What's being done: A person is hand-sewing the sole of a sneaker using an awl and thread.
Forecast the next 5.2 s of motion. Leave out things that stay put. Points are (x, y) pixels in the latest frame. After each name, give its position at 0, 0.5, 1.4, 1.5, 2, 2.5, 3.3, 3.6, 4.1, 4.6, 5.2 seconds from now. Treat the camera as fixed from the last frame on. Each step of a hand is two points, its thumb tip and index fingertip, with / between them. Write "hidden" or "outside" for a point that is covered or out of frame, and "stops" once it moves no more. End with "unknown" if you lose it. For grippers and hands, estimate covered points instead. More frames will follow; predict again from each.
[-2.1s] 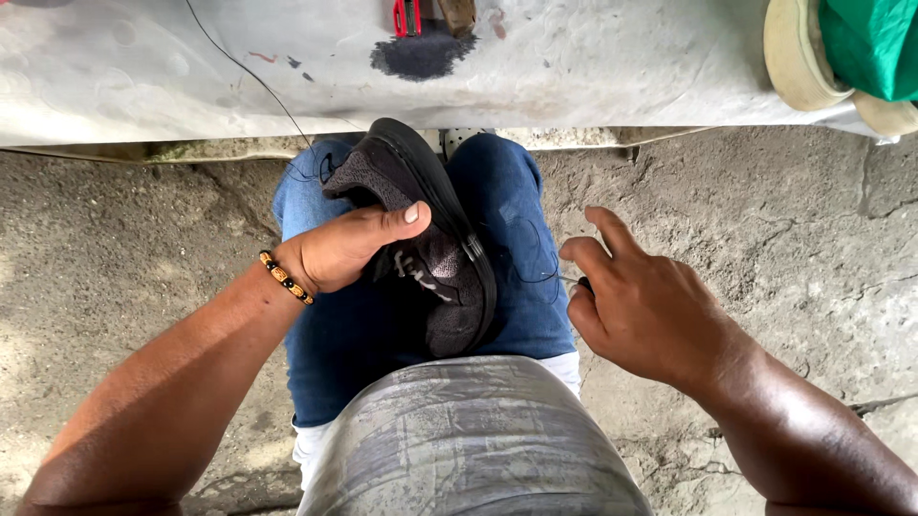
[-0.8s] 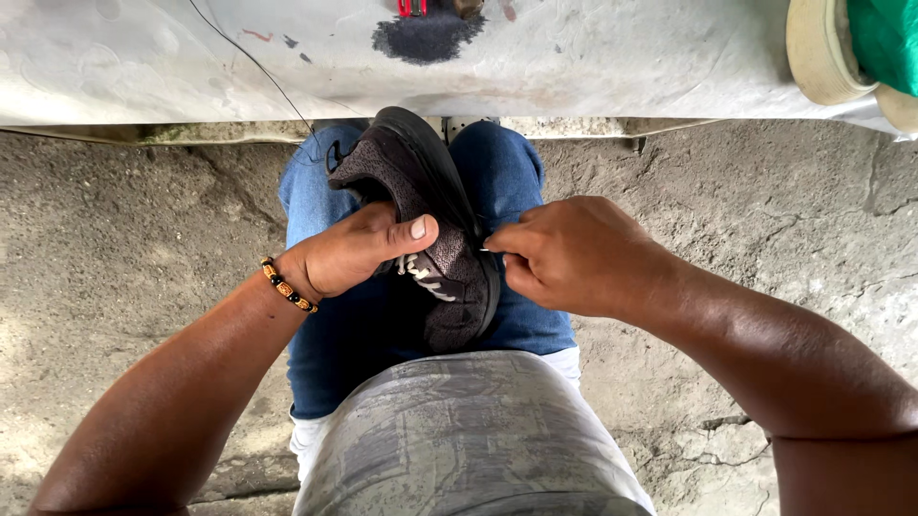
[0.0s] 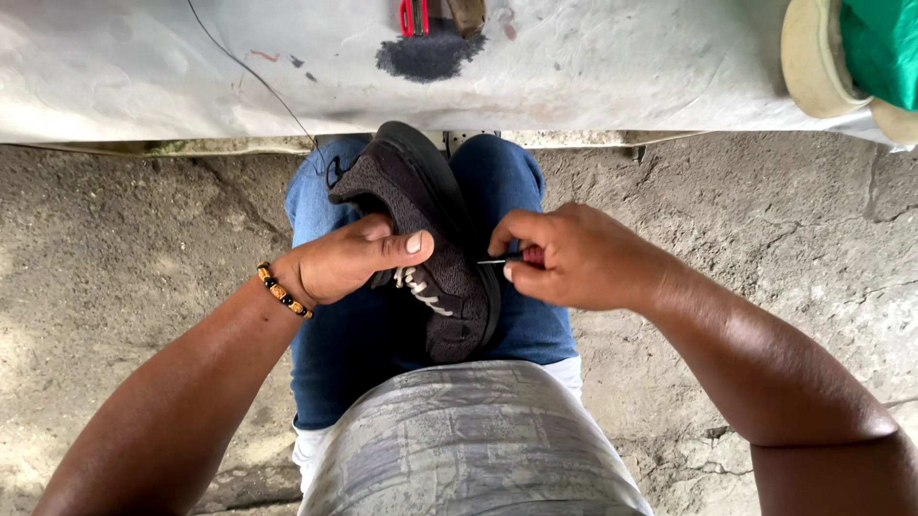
dark gray sneaker: (440, 247) (443, 238) (441, 238) (435, 237) (459, 247) (467, 248) (463, 251) (466, 251) (462, 252) stops
red-handled sewing awl: (516, 258) (493, 267) (482, 264) (493, 250) (530, 235) (537, 226) (532, 227) (535, 229) (534, 229) (529, 233) (516, 250)
black sewing thread: (316, 145) (316, 145) (316, 145) (316, 145) (316, 145) (304, 173) (274, 130) (282, 138) (354, 212) (356, 218) (291, 146)
left hand: (425, 235)/(422, 272) (441, 231)/(470, 240) (444, 252)/(468, 249) (430, 219)/(460, 226) (409, 193)/(410, 198) (374, 244)/(371, 236) (371, 224)/(356, 184) (339, 205)/(337, 200) (227, 213)/(255, 221) (292, 203)/(310, 206) (419, 236)/(437, 242)
right hand: (514, 264)/(496, 258) (496, 277)/(496, 268) (491, 266)/(477, 265) (488, 265)/(485, 249) (523, 252)/(520, 240) (529, 241)/(525, 234) (525, 241)/(521, 234) (527, 238)/(521, 233) (526, 247)/(516, 233) (520, 244)/(514, 235) (513, 260)/(517, 243)

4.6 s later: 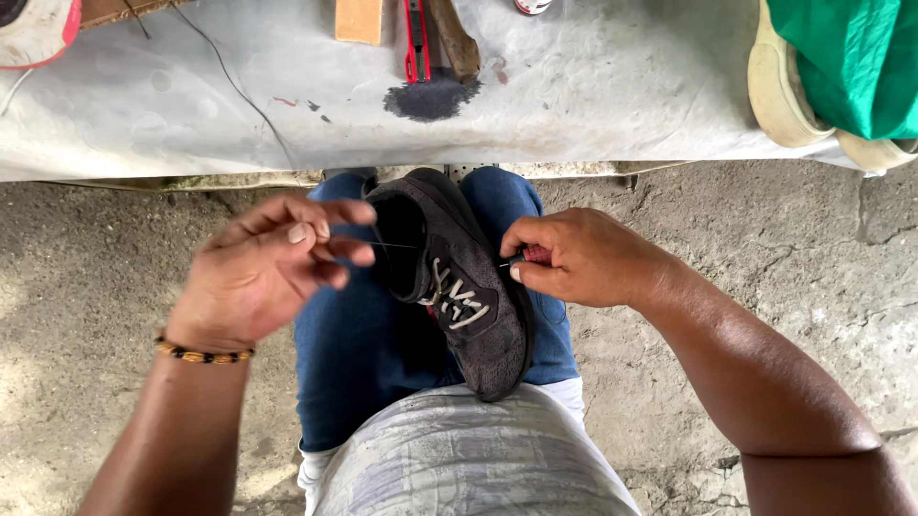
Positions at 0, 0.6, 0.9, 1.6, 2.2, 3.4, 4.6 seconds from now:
red-handled sewing awl: (525, 257) (514, 273) (516, 275) (540, 263) (594, 247) (522, 251) (663, 260)
black sewing thread: (366, 244) (305, 181) (311, 183) (316, 181) (542, 250) (537, 276) (562, 233)
left hand: (307, 231)/(324, 234) (422, 262)/(439, 267) (427, 280)/(434, 294) (425, 271)/(431, 276) (433, 262)/(423, 267) (347, 217)/(325, 183) (348, 221)/(335, 186)
right hand: (517, 267)/(511, 259) (511, 282)/(515, 267) (510, 285)/(509, 270) (503, 278)/(550, 272) (600, 246)/(580, 248) (524, 257)/(515, 243) (682, 252)/(633, 233)

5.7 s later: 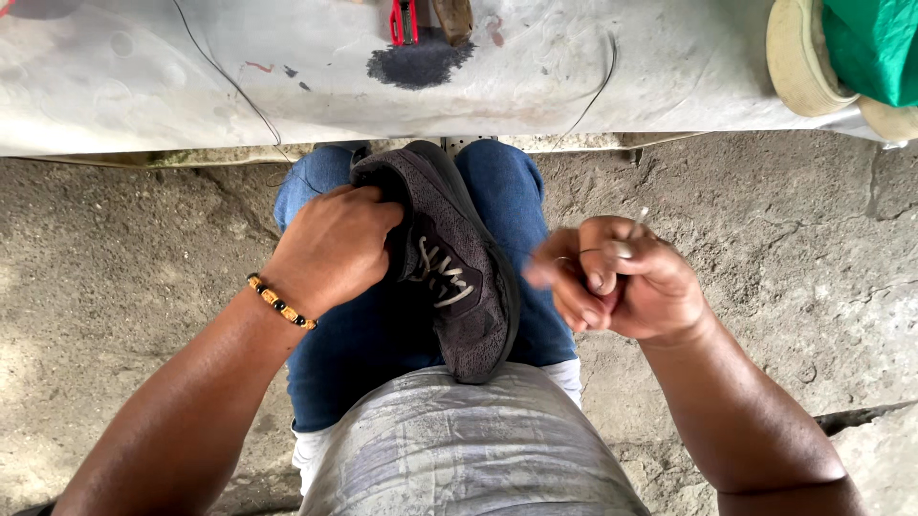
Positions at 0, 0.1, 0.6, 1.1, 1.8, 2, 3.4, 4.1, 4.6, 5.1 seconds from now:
red-handled sewing awl: (620, 258) (592, 275) (528, 257) (527, 257) (522, 256) (545, 254) (558, 267) (529, 271) (509, 264) (525, 263)
black sewing thread: (567, 258) (534, 248) (293, 150) (280, 157) (289, 162) (280, 155) (285, 143) stops
left hand: (385, 235)/(387, 237) (385, 234)/(380, 234) (383, 233)/(402, 208) (383, 228)/(361, 218) (345, 209)/(308, 232) (341, 194)/(331, 209) (438, 229)/(462, 226) (437, 228)/(464, 242) (445, 234)/(471, 232) (447, 254)/(469, 237)
right hand: (614, 252)/(601, 290) (585, 259)/(552, 264) (481, 268)/(508, 257) (478, 268)/(512, 262) (481, 266)/(511, 264) (497, 260)/(505, 245) (547, 277)/(526, 248) (532, 276)/(506, 260) (515, 269)/(499, 269) (534, 265)/(508, 264)

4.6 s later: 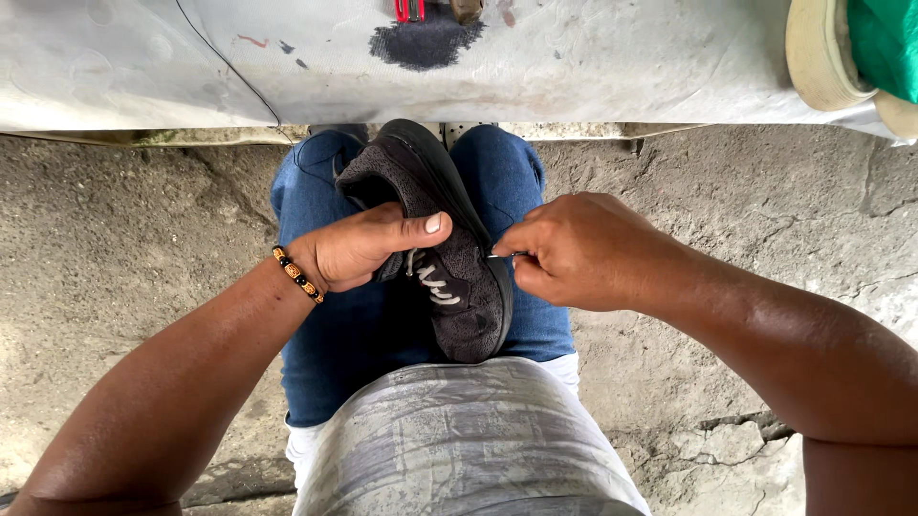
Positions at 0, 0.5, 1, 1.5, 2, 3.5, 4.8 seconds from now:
dark gray sneaker: (446, 248) (451, 254) (447, 243) (445, 236) (448, 244) (458, 231) (452, 240)
red-handled sewing awl: (512, 255) (529, 254) (517, 254) (522, 248) (526, 242) (526, 237) (520, 249)
left hand: (447, 222)/(473, 220) (449, 244)/(471, 226) (431, 252)/(461, 225) (444, 258)/(470, 229) (459, 218)/(470, 217) (403, 191)/(420, 185) (434, 253)/(407, 270)
right hand: (519, 260)/(502, 259) (539, 256)/(512, 255) (513, 261)/(504, 264) (496, 266)/(485, 266) (519, 255)/(514, 239) (518, 253)/(520, 236) (508, 260)/(521, 245)

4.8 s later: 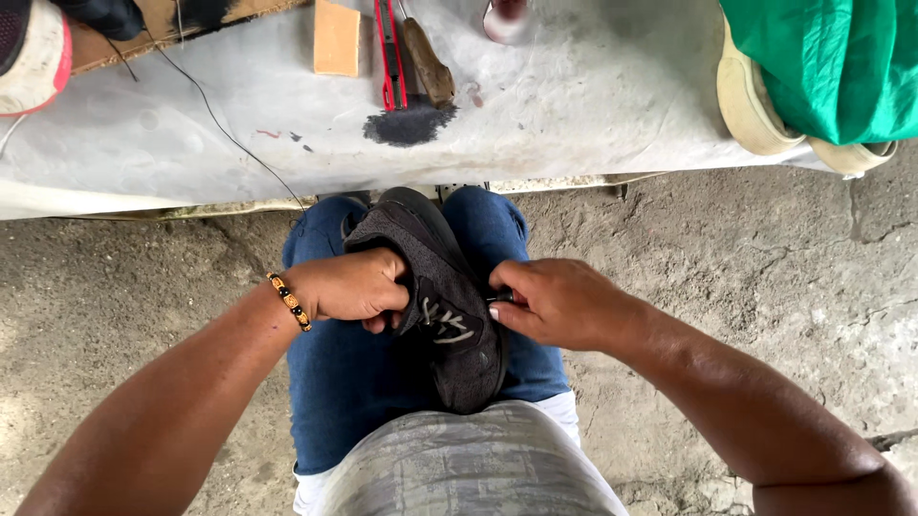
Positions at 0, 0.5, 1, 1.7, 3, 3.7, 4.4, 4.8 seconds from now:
red-handled sewing awl: (506, 297) (532, 280) (571, 265) (557, 277) (520, 273) (634, 271) (523, 275) (589, 297)
black sewing thread: (301, 205) (302, 208) (521, 268) (515, 272) (530, 296) (531, 223) (305, 215) (518, 296)
left hand: (429, 305)/(404, 322) (425, 296)/(405, 310) (426, 277)/(437, 264) (390, 279)/(388, 279) (347, 243)/(340, 221) (352, 259)/(350, 229) (320, 276)/(321, 294) (387, 276)/(403, 260)
right hand: (495, 307)/(507, 293) (489, 304)/(541, 284) (572, 252)/(550, 268) (561, 249)/(532, 270) (522, 277)/(512, 266) (630, 289)/(645, 166) (504, 280)/(504, 274) (585, 285)/(573, 305)

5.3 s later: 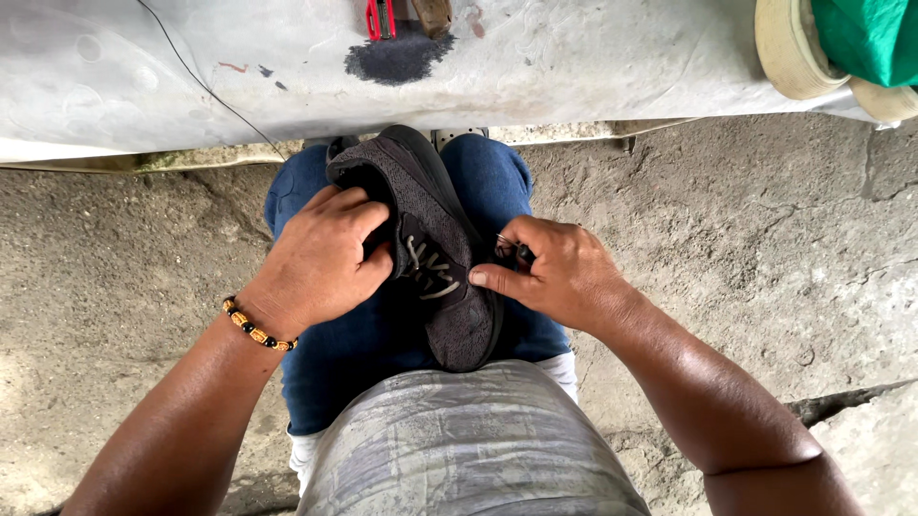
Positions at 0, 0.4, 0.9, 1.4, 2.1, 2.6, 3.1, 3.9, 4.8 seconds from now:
dark gray sneaker: (433, 245) (432, 246) (428, 244) (432, 244) (442, 249) (419, 258) (423, 254) (424, 258) (426, 261)
red-handled sewing awl: (521, 254) (520, 255) (512, 257) (542, 256) (563, 274) (514, 284) (512, 270) stops
black sewing thread: (284, 158) (264, 164) (264, 167) (253, 158) (251, 166) stops
left hand: (392, 247)/(380, 233) (374, 233)/(351, 223) (351, 221)/(316, 243) (335, 203)/(330, 207) (428, 203)/(391, 237) (418, 237)/(438, 227) (401, 213)/(438, 214) (404, 220)/(444, 230) (403, 238)/(438, 230)
right hand: (474, 269)/(505, 251) (472, 270)/(505, 258) (476, 272)/(505, 272) (498, 269)/(504, 250) (522, 289)/(515, 255) (483, 296)/(476, 257) (506, 284)/(485, 254) (514, 275)/(491, 264) (519, 274)/(500, 272)

